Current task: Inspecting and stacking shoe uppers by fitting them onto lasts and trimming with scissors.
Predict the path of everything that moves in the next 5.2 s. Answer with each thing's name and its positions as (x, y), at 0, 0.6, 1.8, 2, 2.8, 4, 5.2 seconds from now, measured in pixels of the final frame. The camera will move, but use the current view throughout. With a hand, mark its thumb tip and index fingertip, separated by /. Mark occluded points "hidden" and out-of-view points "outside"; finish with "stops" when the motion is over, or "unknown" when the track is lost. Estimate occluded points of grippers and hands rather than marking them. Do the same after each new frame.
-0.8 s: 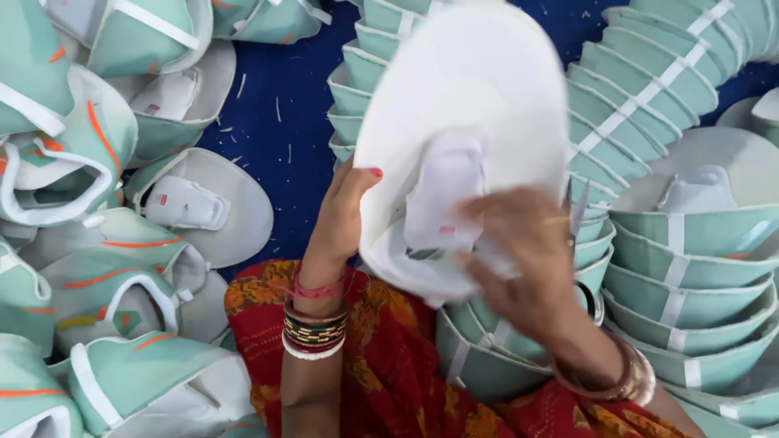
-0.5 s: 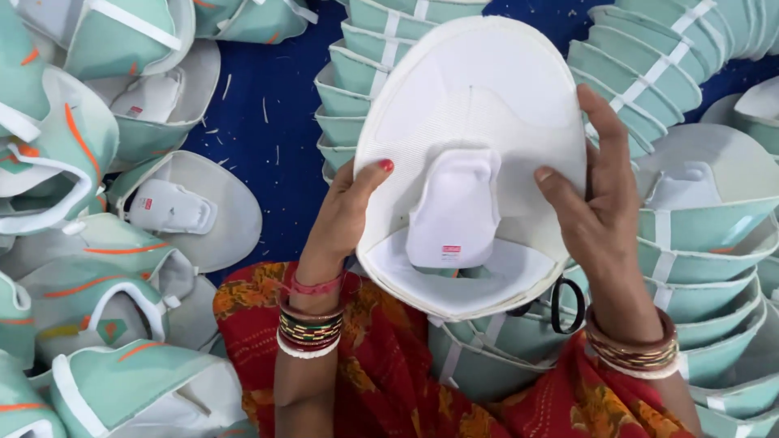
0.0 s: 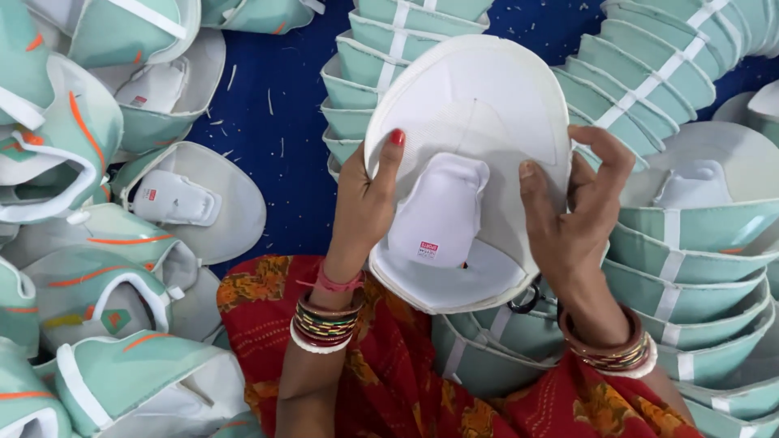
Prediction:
mint and white shoe upper: (466, 173) (453, 171) outside outside outside outside hidden
mint shoe upper with orange stripes and yellow eyelets: (58, 146) (58, 146) (58, 146) (58, 146) (384, 91) (582, 129) (454, 258)
left hand: (395, 141)/(409, 137) (378, 138)/(398, 140) (152, 181)/(65, 179) (154, 183)/(45, 188) (418, 227)/(409, 177) (343, 157)/(365, 142) (325, 132)/(308, 98)
right hand: (531, 167)/(578, 142) (512, 157)/(528, 133) (467, 104)/(434, 59) outside (486, 27)/(448, 46) (668, 146)/(619, 113) (507, 241)/(496, 223)

